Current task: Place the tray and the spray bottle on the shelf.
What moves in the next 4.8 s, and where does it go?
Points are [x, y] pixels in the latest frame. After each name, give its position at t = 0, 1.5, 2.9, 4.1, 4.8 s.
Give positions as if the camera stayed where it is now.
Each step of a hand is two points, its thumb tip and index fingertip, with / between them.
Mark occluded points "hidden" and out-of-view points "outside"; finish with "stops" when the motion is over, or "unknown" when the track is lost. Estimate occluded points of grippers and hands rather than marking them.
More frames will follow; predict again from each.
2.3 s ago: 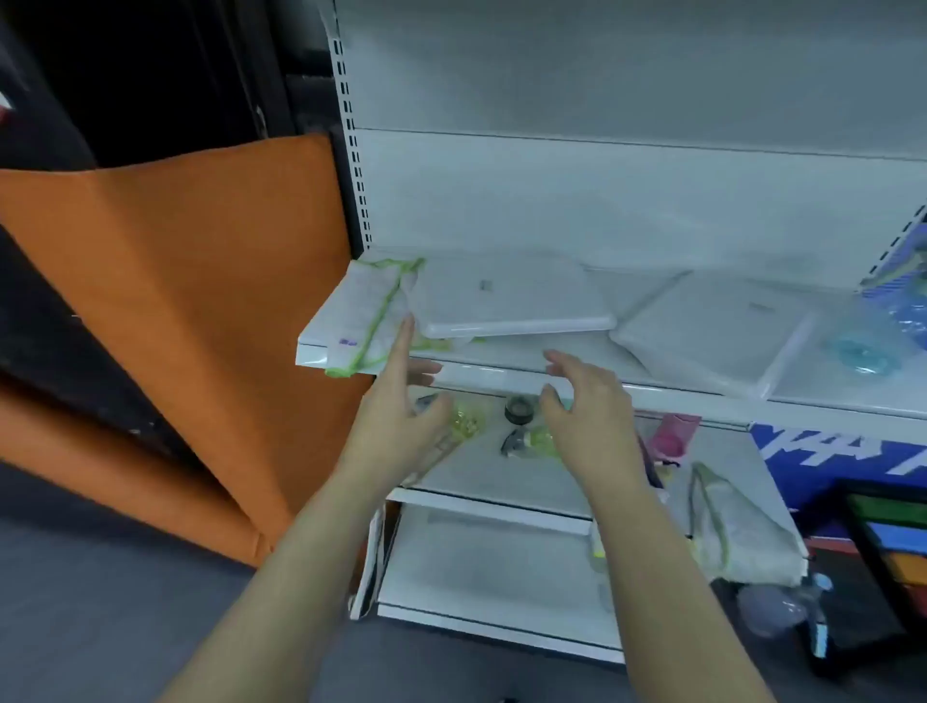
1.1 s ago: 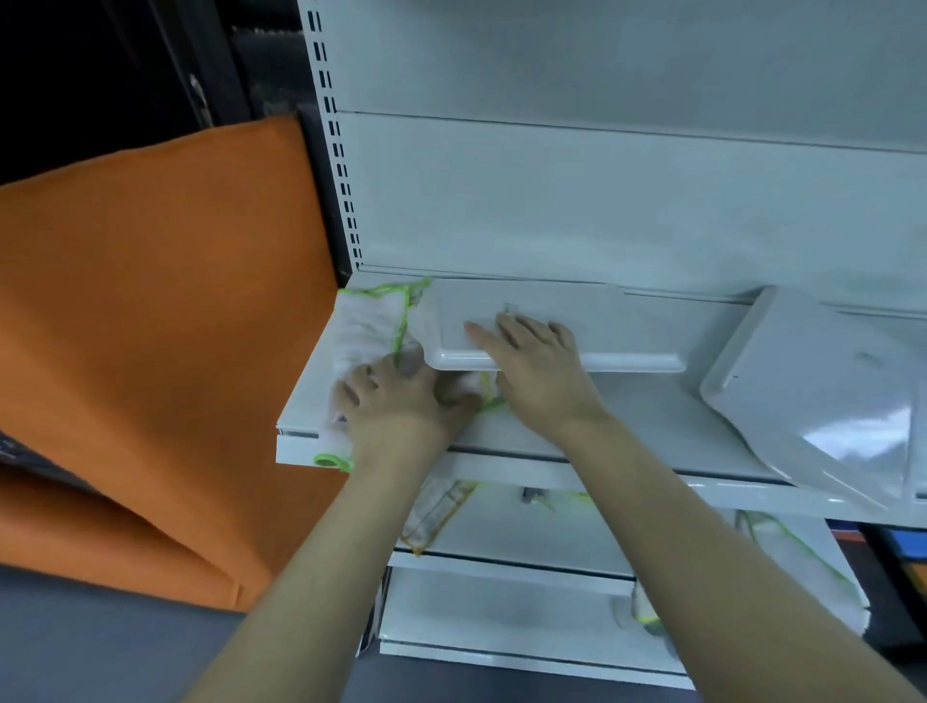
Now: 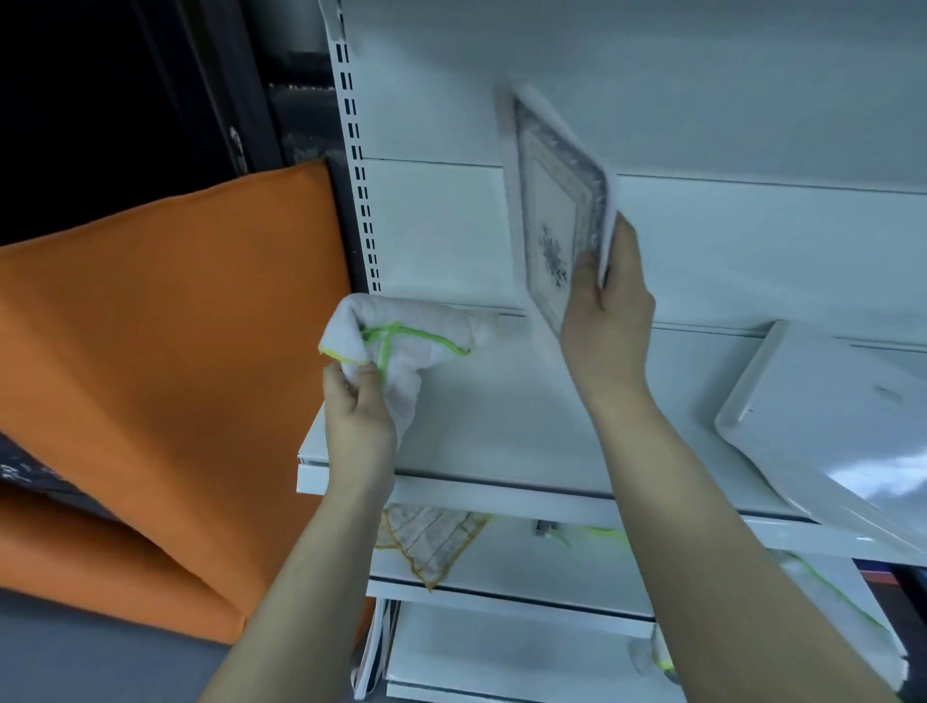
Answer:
white tray with blue pattern: [558, 217] [518, 360] stops
white tray with blue pattern: [840, 435] [840, 435] [846, 416] [820, 417] [831, 395]
white towel with green edge: [394, 348] [475, 365] [483, 375] stops
white towel with dull yellow edge: [420, 326] [588, 365] [571, 368] stops
left hand: [364, 360]/[377, 371] [594, 386]/[585, 341] [846, 478]/[883, 434] [764, 423]/[674, 365] [734, 387]/[745, 336]
right hand: [593, 257]/[598, 208] [633, 419]/[618, 435] outside outside outside

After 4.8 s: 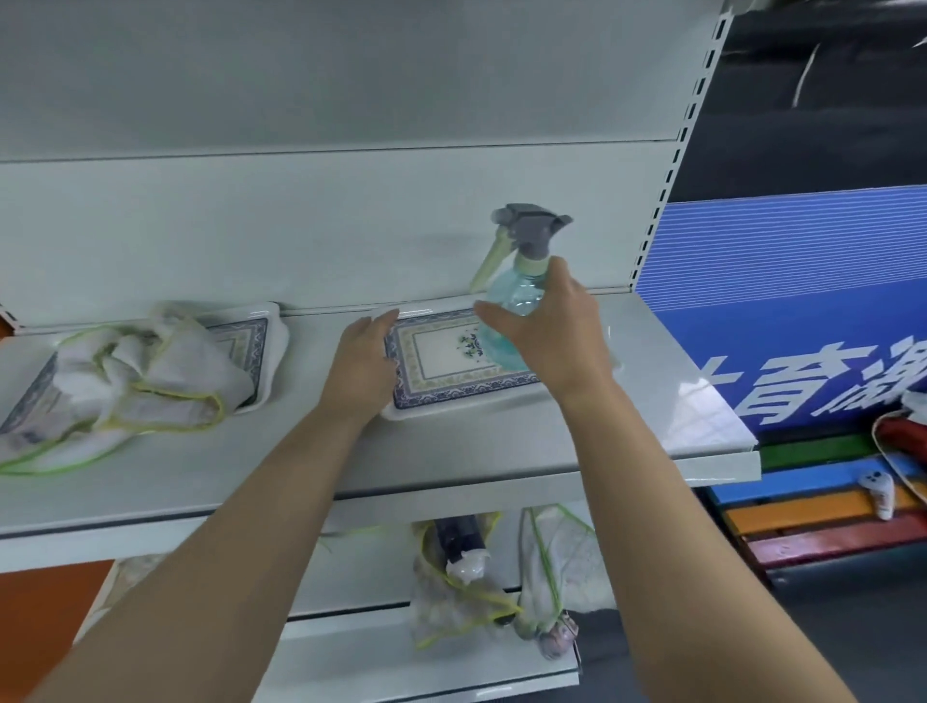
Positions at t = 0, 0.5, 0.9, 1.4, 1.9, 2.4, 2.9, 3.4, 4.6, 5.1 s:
white tray with blue pattern: [478, 352] [521, 345] stops
teal spray bottle: [516, 302] [446, 303] stops
yellow spray bottle with blue trigger: hidden hidden hidden [234, 512] [234, 512] [234, 512] [234, 512] [239, 517] [219, 606] [227, 602]
yellow spray bottle with pale green trigger: [359, 518] [359, 518] [359, 518] [359, 518] [359, 518] [359, 518] [359, 518] [359, 518] [346, 523] [339, 535]
left hand: [372, 363]/[387, 308] [389, 341]/[387, 298] [365, 359]/[370, 324] [237, 540]/[248, 532] outside [113, 701]/[128, 656] [254, 579]/[250, 547] [258, 563]/[241, 534] [226, 643]/[195, 635] [174, 652]/[171, 620]
right hand: [478, 301]/[524, 275] [407, 314]/[464, 281] [420, 330]/[510, 293] [316, 522]/[347, 485] outside [248, 661]/[262, 626] [326, 580]/[326, 560] [331, 574]/[333, 557] [357, 531]/[351, 501] [320, 549]/[352, 518]

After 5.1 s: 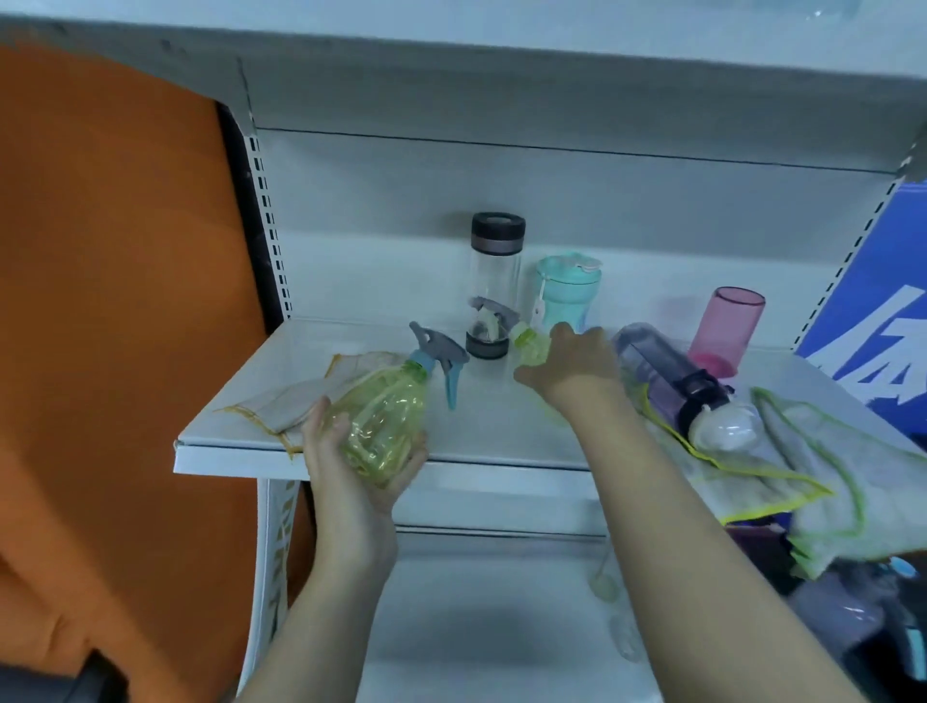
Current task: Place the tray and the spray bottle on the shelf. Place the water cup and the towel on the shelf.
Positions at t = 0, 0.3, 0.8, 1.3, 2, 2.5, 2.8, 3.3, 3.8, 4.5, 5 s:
yellow spray bottle with blue trigger: [388, 413] [430, 370] outside hidden outside outside outside outside outside outside hidden
yellow spray bottle with pale green trigger: [543, 355] [572, 388] outside hidden outside outside outside outside outside outside hidden
purple water bottle with domed lid: [681, 386] [681, 386] [681, 386] [681, 386] [681, 386] [681, 386] [681, 386] [681, 386] [681, 386] [673, 361] [675, 377]
right hand: [519, 367]/[558, 343] [564, 337]/[585, 347] outside unknown

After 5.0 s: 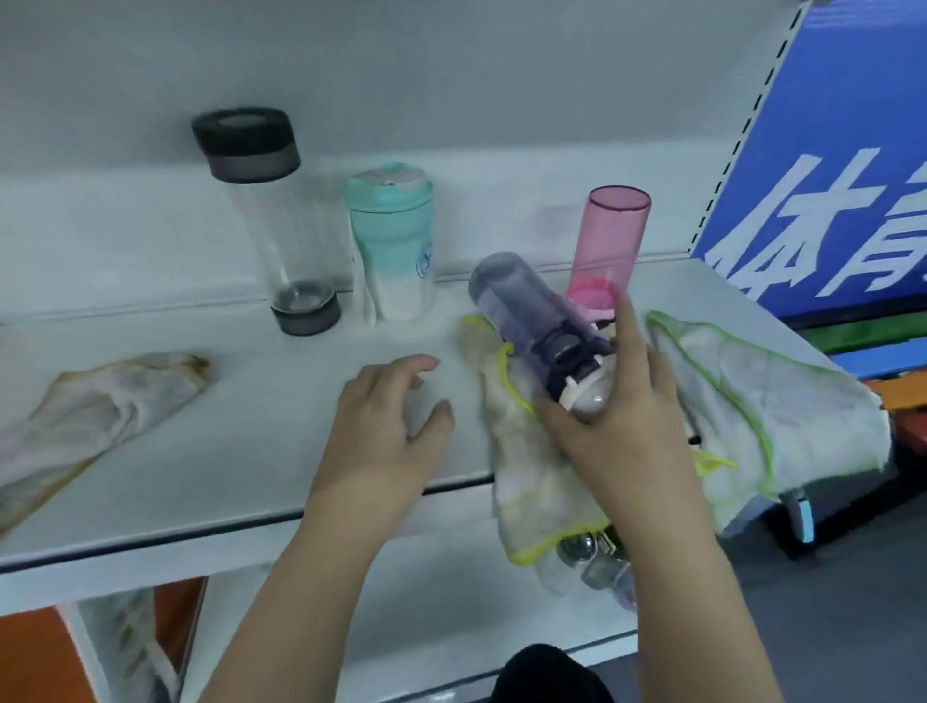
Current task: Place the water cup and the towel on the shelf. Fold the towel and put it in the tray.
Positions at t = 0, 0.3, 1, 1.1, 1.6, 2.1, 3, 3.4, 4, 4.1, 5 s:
purple water bottle with domed lid: [543, 330] [538, 344] [490, 213] [485, 211] [484, 207] [484, 201] [484, 201] [484, 201] [484, 201] [484, 201] hidden
pink plastic cup: [608, 249] [608, 249] [608, 249] [608, 249] [608, 249] [611, 275] [602, 266] [586, 251] [595, 245] [595, 245] hidden
stained towel with bright yellow edge: [539, 471] [539, 471] [539, 471] [539, 471] [539, 471] [573, 448] [571, 443] [568, 435] [579, 455] [589, 454] hidden
grayish towel with green edge: [768, 413] [768, 413] [768, 413] [768, 413] [768, 413] [768, 413] [768, 413] [768, 413] [726, 447] [725, 442] hidden
left hand: [441, 404]/[442, 360] [457, 417]/[453, 387] [459, 423]/[457, 395] [462, 421]/[457, 394] [468, 417]/[466, 395] [537, 374]/[537, 343] [519, 400]/[519, 355] [512, 408]/[530, 364] [546, 351]/[557, 346] [574, 340]/[583, 337] unknown
right hand: [533, 395]/[623, 292] [534, 404]/[603, 310] [476, 141]/[505, 68] [467, 137]/[485, 68] [452, 150]/[490, 47] [588, 242]/[604, 208] [589, 294]/[622, 279] [548, 280]/[598, 240] [685, 349]/[716, 358] [682, 341]/[723, 360] unknown

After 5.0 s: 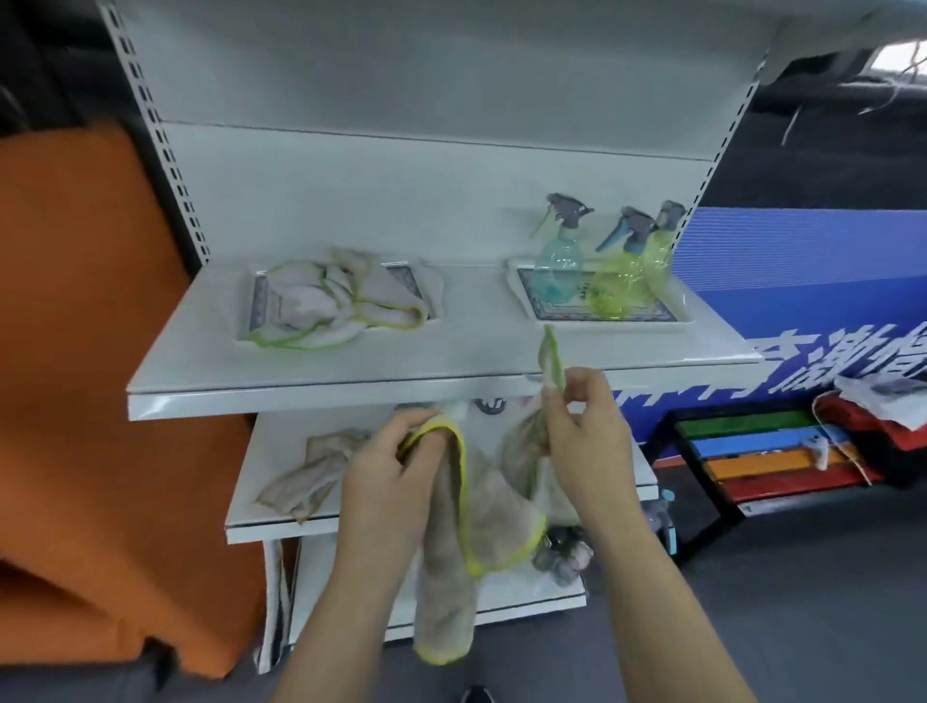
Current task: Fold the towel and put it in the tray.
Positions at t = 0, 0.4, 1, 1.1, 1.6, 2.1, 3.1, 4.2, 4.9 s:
stained towel with bright yellow edge: [463, 529] [367, 458] [389, 378] [385, 372] [322, 362] [310, 355] [312, 350] [304, 306] [318, 316]
grayish towel with green edge: [539, 442] [483, 324] [473, 357] stops
white towel with green edge: [304, 307] [304, 307] [304, 307] [304, 307] [307, 293] [381, 239] [462, 293] stops
white towel with dull yellow edge: [381, 293] [381, 293] [381, 293] [381, 293] [357, 271] [412, 197] [510, 300] stops
left hand: [437, 430]/[450, 423] [347, 385]/[362, 370] [350, 318]/[358, 311] [347, 302]/[348, 303] [300, 297]/[293, 317] [306, 295]/[306, 308] [238, 322]/[252, 319] [219, 268]/[237, 277] [294, 337]/[297, 346]
right hand: [550, 381]/[551, 382] [505, 230]/[508, 225] [387, 326]/[380, 331] [382, 358]/[383, 356] [321, 267]/[356, 267] [426, 218]/[417, 189] [401, 283]/[397, 287] [404, 254]/[397, 264] [412, 310]/[424, 316]

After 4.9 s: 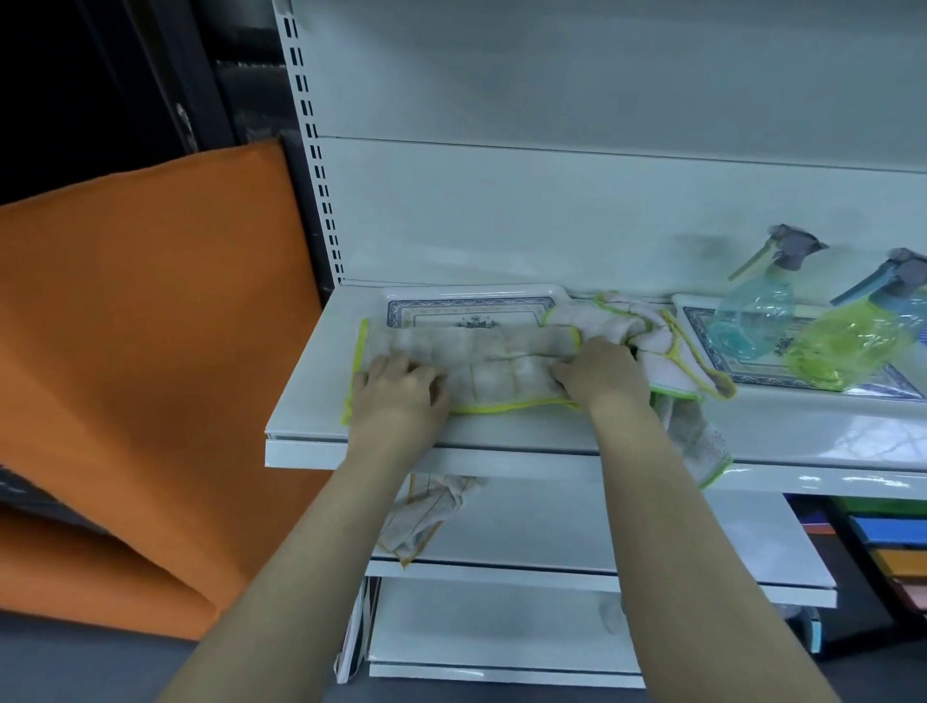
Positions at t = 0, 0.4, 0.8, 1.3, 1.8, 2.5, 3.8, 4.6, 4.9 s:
stained towel with bright yellow edge: [471, 368] [458, 360] [388, 354] [375, 354] [390, 316] [426, 318] [511, 283] stops
white towel with green edge: [623, 330] [623, 330] [623, 330] [623, 330] [623, 330] [623, 330] [557, 334] [473, 334] [463, 343]
white towel with dull yellow edge: [681, 355] [681, 355] [681, 355] [681, 355] [681, 355] [681, 355] [644, 329] [613, 345] [589, 345]
left hand: [439, 388]/[435, 393] [435, 385]/[439, 375] [379, 370]/[404, 363] [345, 329]/[349, 335] [365, 331]/[346, 277] [382, 359]/[378, 331] [601, 311]/[604, 310] [478, 304]/[495, 298] [462, 303]/[477, 301]
right hand: [569, 361]/[580, 367] [547, 338]/[559, 338] [401, 303]/[394, 282] [430, 320]/[442, 338] [458, 306]/[460, 290] [467, 330]/[471, 311] [618, 299]/[608, 284] [691, 307]/[680, 276] [621, 315]/[617, 330]

